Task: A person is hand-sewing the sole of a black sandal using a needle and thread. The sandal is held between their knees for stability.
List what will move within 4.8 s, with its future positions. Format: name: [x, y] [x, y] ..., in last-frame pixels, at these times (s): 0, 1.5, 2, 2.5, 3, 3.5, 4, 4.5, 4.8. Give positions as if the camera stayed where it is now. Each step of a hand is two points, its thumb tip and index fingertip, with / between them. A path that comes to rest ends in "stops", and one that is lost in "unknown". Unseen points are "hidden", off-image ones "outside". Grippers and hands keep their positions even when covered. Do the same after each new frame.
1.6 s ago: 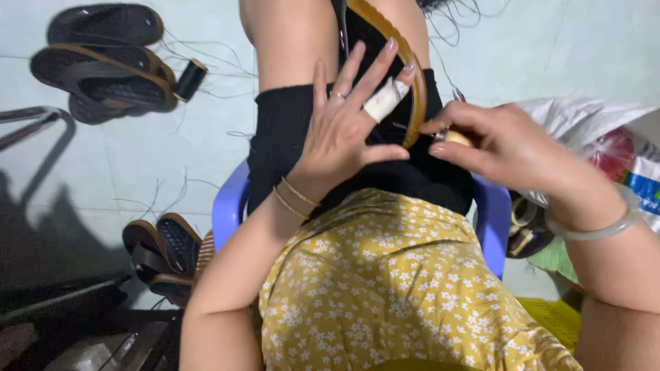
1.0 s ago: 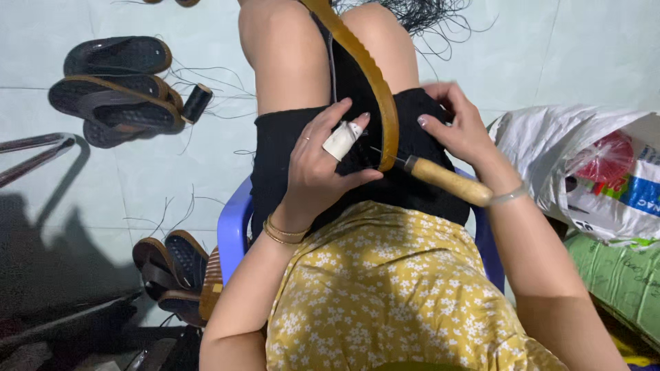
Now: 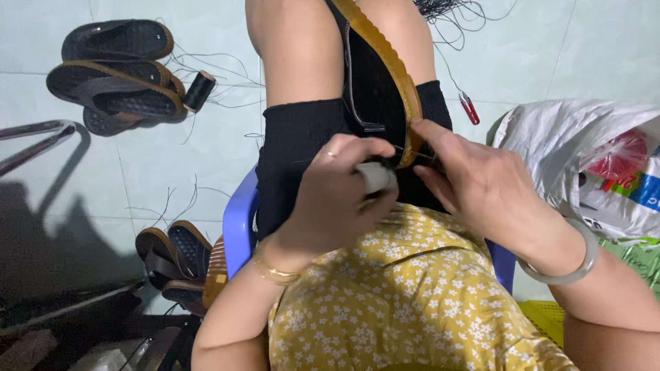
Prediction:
black sandal with tan sole: [382, 80] [369, 86] stops
wooden-handled sewing awl: [431, 159] [488, 182] [459, 143] [453, 161] [536, 118] [597, 86] [453, 192] [453, 178] [453, 170]
black sewing thread: [304, 161] [297, 90] [294, 96] [293, 96] [287, 96] [291, 92] [295, 87] [467, 110] [249, 133]
left hand: [396, 193]/[385, 183] [262, 63]/[246, 67] [356, 164]/[343, 181] [351, 164]/[326, 194] [397, 198]/[373, 207] [323, 208]/[296, 219] outside/[226, 2] [403, 160]/[368, 148] [139, 121]/[135, 124]
right hand: [424, 171]/[420, 129] [459, 196]/[462, 190] [425, 139]/[433, 153] [446, 159]/[441, 161] [401, 192]/[397, 186] [557, 84]/[561, 55] [481, 156]/[477, 177] [505, 99]/[511, 99] [469, 173]/[433, 131]

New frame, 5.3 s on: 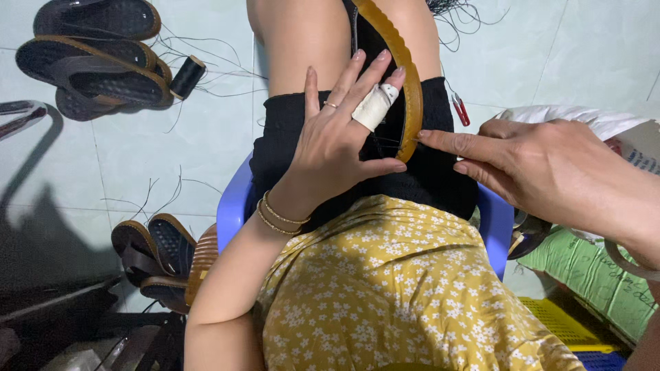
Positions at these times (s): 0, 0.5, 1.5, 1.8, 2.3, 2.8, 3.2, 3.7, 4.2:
black sandal with tan sole: [392, 64] [400, 66] [407, 75] [417, 73] [405, 71] [396, 79] stops
wooden-handled sewing awl: [460, 157] [454, 152] [441, 144] [447, 147] [459, 152] [470, 158] [463, 211] [464, 204] [466, 197]
black sewing thread: [388, 142] [388, 142] [406, 141] [416, 141] [442, 149] [324, 71] [323, 72] [421, 145] [306, 76]
left hand: [414, 174]/[403, 77] [426, 171]/[421, 77] [395, 146]/[405, 121] [401, 160]/[408, 112] [395, 125]/[429, 111] [364, 134]/[370, 112] [428, 197]/[435, 185] [296, 199]/[306, 201] outside
right hand: [469, 178]/[427, 137] [476, 170]/[439, 131] [446, 156]/[434, 121] [468, 165]/[438, 122] [544, 212]/[499, 178] [426, 170]/[451, 148] [460, 170]/[409, 164] [576, 102]/[579, 75] [464, 163]/[478, 190]

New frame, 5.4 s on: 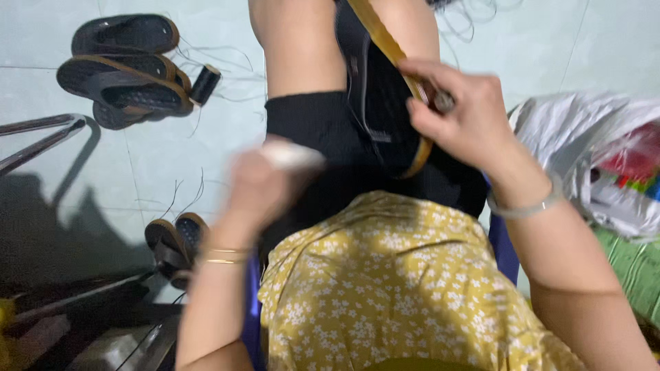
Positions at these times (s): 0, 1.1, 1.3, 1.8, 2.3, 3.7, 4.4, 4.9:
black sandal with tan sole: [384, 88] [386, 81] [389, 80] [383, 71] [380, 89] [380, 89] [372, 84] [368, 85]
wooden-handled sewing awl: [441, 101] [446, 165] [446, 164] [451, 158] [441, 157] [490, 212] [465, 184] [449, 168]
black sewing thread: hidden [286, 141] [286, 141] [286, 141] [388, 157] [327, 141] [440, 133] [332, 120]
left hand: [289, 163]/[284, 178] [405, 180]/[407, 99] [409, 180]/[408, 99] [419, 173]/[420, 92] [381, 157]/[381, 132] [298, 93]/[285, 89] [375, 157]/[404, 140] [306, 79]/[320, 118]
right hand: [416, 107]/[402, 72] [459, 187]/[426, 149] [459, 186]/[430, 150] [445, 171]/[421, 146] [438, 174]/[431, 156] [493, 215]/[470, 208] [501, 175]/[489, 125] [426, 175]/[421, 149]

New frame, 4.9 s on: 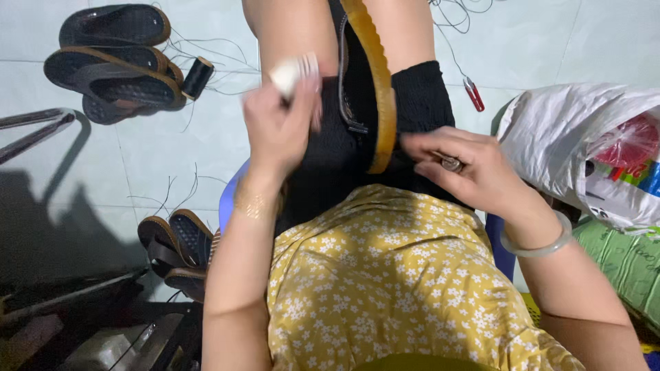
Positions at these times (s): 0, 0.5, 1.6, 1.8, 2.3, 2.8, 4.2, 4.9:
black sandal with tan sole: [369, 82] [369, 82] [373, 72] [373, 71] [381, 60] [380, 81] stops
wooden-handled sewing awl: [450, 163] [472, 195] [448, 151] [451, 151] [457, 139] [452, 143] [538, 193] [444, 172]
black sewing thread: [332, 115] [300, 56] [368, 137] [368, 137] [368, 137] [391, 138] [361, 124] [289, 77]
right hand: [426, 170]/[421, 144] [493, 167]/[491, 198] [455, 170]/[418, 132] [458, 172]/[421, 130] [454, 158]/[430, 134] [446, 163]/[451, 146] [507, 204]/[491, 205] [448, 130]/[458, 147]

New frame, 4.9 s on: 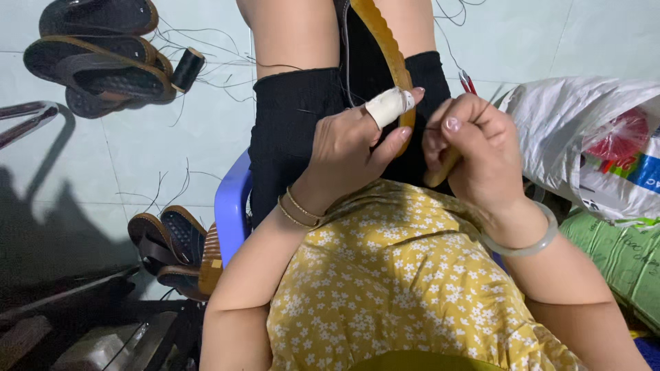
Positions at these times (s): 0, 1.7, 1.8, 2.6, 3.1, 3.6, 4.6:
black sandal with tan sole: [379, 68] [372, 70] [372, 70] [373, 66] [384, 52] [386, 71] [389, 67]
wooden-handled sewing awl: [443, 167] [455, 182] [483, 167] [451, 142] [458, 135] [452, 135] hidden
black sewing thread: [284, 68] [293, 52] [285, 62] [374, 130] [374, 130] [393, 131] [456, 145]
right hand: [448, 124]/[457, 142] [475, 135]/[470, 175] [514, 127]/[497, 157] [464, 161]/[420, 124] [455, 147]/[426, 124] [447, 149]/[451, 130] [577, 182]/[541, 161]

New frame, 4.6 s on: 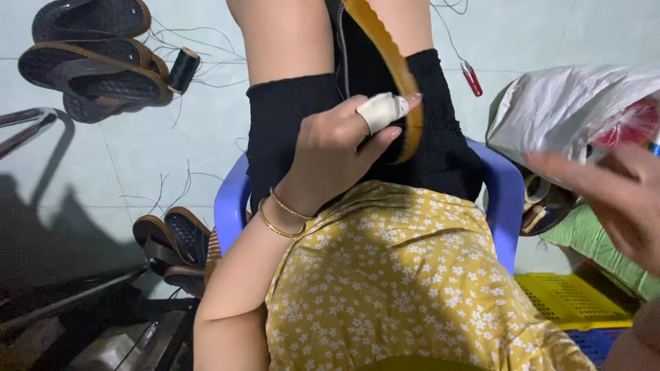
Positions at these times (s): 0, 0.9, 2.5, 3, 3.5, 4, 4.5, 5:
black sandal with tan sole: [382, 70] [365, 72] [365, 72] [376, 56] [384, 74] [375, 80] [380, 70] [374, 66]
wooden-handled sewing awl: hidden [470, 145] [477, 170] [401, 51] [439, 86] [446, 134] [458, 148] [448, 143]
black sewing thread: [454, 146] [276, 72] [296, 59] [234, 139] [298, 143] [379, 148] [379, 148] hidden
left hand: [396, 134]/[404, 109] [352, 141]/[369, 118] outside outside [372, 183]/[362, 170] [376, 163]/[346, 141] [411, 178]/[369, 121] [411, 175]/[372, 132]
right hand: [578, 182]/[541, 161] [424, 148]/[421, 160] [486, 137]/[495, 157] [364, 78]/[372, 9] [413, 82]/[402, 49] [469, 161]/[435, 124] [465, 167]/[423, 132] [438, 159]/[419, 140]

